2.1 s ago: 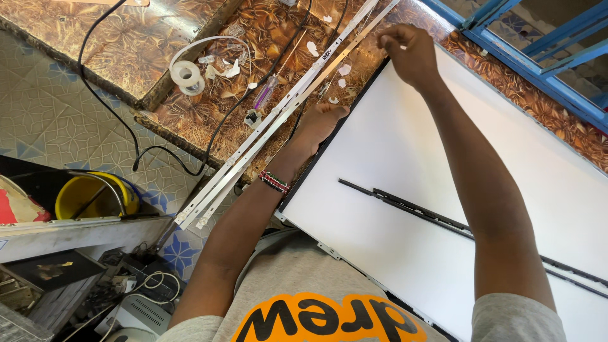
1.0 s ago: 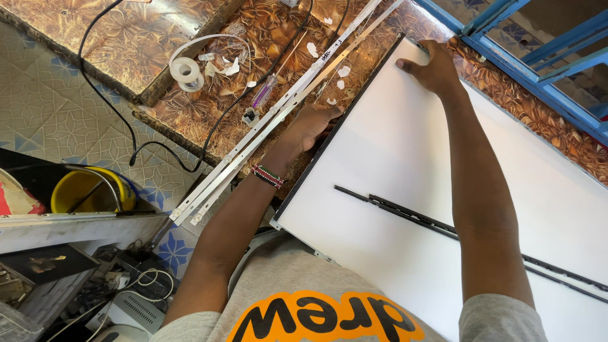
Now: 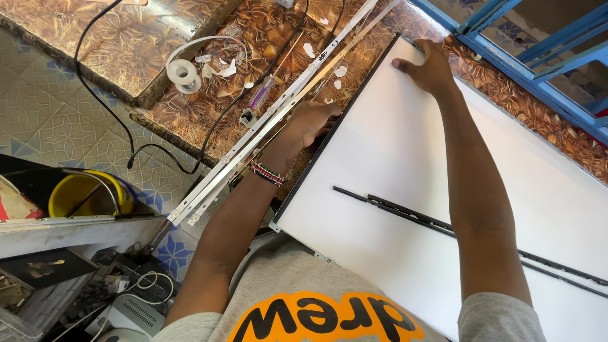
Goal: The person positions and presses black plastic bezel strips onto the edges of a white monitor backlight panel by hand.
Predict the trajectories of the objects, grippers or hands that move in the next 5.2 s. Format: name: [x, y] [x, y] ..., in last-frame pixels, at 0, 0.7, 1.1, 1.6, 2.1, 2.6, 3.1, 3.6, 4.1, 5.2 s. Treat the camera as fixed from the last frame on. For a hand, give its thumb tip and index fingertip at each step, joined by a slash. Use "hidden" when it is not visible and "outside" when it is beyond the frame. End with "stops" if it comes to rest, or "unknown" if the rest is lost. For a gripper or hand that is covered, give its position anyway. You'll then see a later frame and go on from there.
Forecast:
short black bezel strip: [336, 127] [334, 130] [334, 131] [335, 130] [338, 126] [338, 126] [336, 128] [336, 121] [335, 112] [336, 129]
left hand: [341, 113]/[336, 110] [340, 115]/[321, 117] [344, 115]/[322, 119] [338, 112]/[339, 120] [340, 130]/[341, 112] [340, 130]/[340, 115] [339, 137]/[338, 116] [326, 142]/[326, 133] [322, 134]/[328, 125] [379, 87]/[378, 78]
right hand: [393, 59]/[417, 39] [391, 60]/[416, 40] [391, 60]/[416, 40] [392, 60]/[416, 39] [393, 61]/[416, 39] [393, 61]/[416, 40] [393, 60]/[416, 39] [395, 59]/[416, 30] [377, 89]/[385, 60] [376, 58]/[382, 78]

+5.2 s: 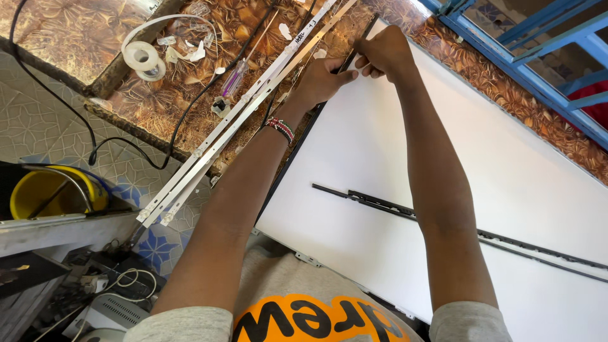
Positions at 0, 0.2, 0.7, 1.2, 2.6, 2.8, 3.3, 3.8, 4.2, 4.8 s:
right hand: [354, 40]/[361, 62] [354, 45]/[360, 59] [347, 46]/[358, 65] [347, 44]/[356, 62] [377, 4]/[379, 19] [375, 8]/[389, 14] [377, 4]/[392, 11] [369, 14]/[380, 23] [381, 3]/[392, 10] [377, 62]/[376, 43]

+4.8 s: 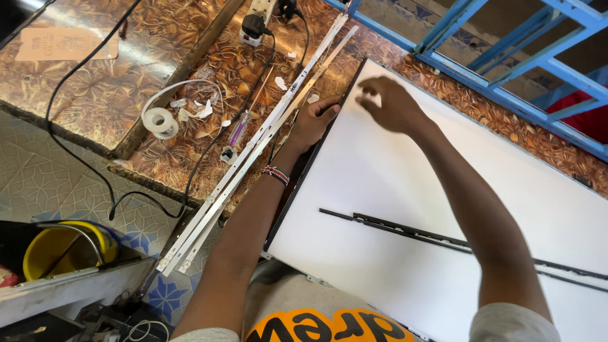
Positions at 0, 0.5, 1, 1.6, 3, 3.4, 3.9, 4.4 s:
short black bezel strip: [314, 152] [314, 153] [322, 139] stops
long black bezel strip: [465, 251] [465, 251] [501, 225] [523, 198] [490, 221] [491, 224] [465, 295] [459, 329]
long black notched bezel strip: [535, 262] [535, 262] [516, 250] [520, 237] [509, 238] stops
left hand: [340, 105]/[342, 96] [340, 115]/[343, 105] [339, 224]/[340, 204] [336, 203]/[339, 205] [326, 207]/[327, 198] [229, 197]/[210, 173] [227, 205]/[234, 183] [269, 233]/[272, 203]
right hand: [362, 103]/[359, 87] [421, 235]/[419, 215] [438, 245]/[435, 236] [445, 212]/[445, 205] [451, 260]/[441, 240] [512, 273]/[506, 260] [564, 334]/[561, 318] outside/[526, 338]

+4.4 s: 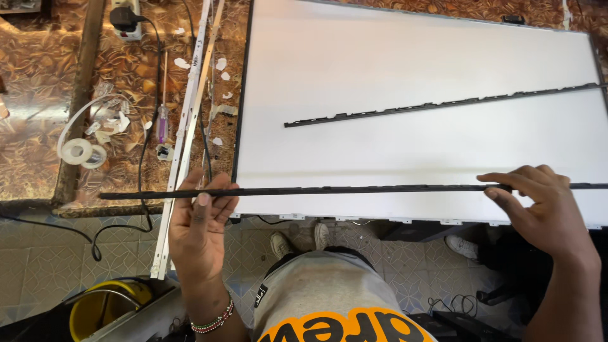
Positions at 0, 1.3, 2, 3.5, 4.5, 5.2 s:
long black bezel strip: [366, 189] [386, 190] [396, 185] [374, 188] [379, 200] [391, 78]
left hand: [202, 198]/[200, 174] [340, 194]/[341, 175] [343, 200]/[350, 182] [318, 196]/[316, 181] [267, 224]/[270, 219] [205, 140]/[212, 133]
right hand: [490, 194]/[481, 180] [513, 198]/[505, 193] [540, 183]/[532, 188] [549, 207]/[543, 208] [436, 198]/[432, 183] [448, 64]/[439, 57]

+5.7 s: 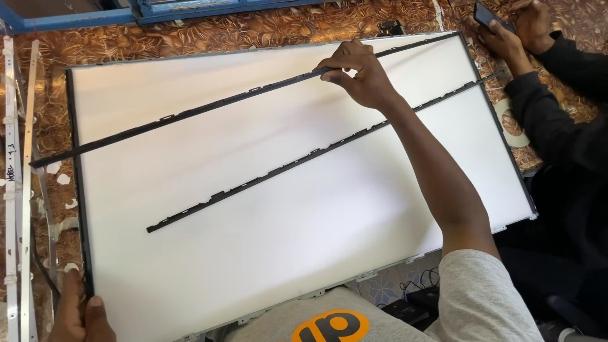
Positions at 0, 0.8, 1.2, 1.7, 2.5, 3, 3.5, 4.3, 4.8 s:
long black bezel strip: [271, 87] [276, 82] [263, 79] [253, 79] [256, 55] [258, 51] [253, 44] [256, 46] [263, 50]
left hand: [93, 297]/[65, 272] [39, 229]/[7, 215] [60, 174]/[55, 153] [44, 140]/[42, 138] [30, 97]/[53, 90] [43, 85]/[54, 79] [48, 85]/[58, 89] [71, 88]/[57, 80] [69, 93]/[74, 96]
right hand: [323, 76]/[316, 68] [291, 67]/[297, 72] [289, 65]/[299, 68] [266, 73]/[277, 75] [194, 63]/[194, 63] [202, 55]/[203, 52] [196, 49]/[200, 48] [195, 53]/[193, 50] [196, 58]/[195, 57]

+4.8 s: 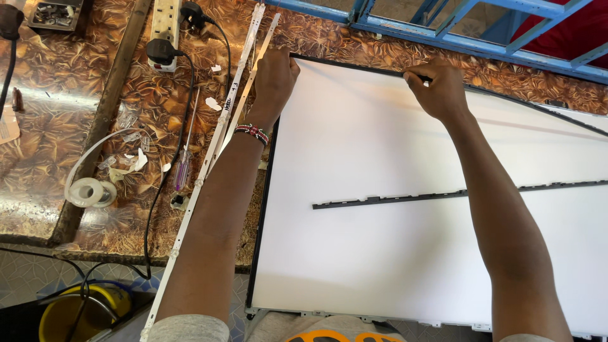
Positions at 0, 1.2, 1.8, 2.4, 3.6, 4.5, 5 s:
long black bezel strip: [470, 87] [447, 84] [443, 79] [441, 72] [449, 79] [451, 81] [446, 80]
left hand: [285, 60]/[285, 64] [277, 46]/[283, 52] [282, 54]/[287, 65] [293, 40]/[283, 54] [298, 45]/[292, 52] [300, 48]/[289, 56] [287, 38]/[285, 60]
right hand: [408, 72]/[404, 71] [346, 55]/[335, 53] [326, 53]/[311, 47] [322, 51]/[323, 53] [358, 68]/[354, 56] [377, 76]/[371, 65] [342, 69]/[334, 55]

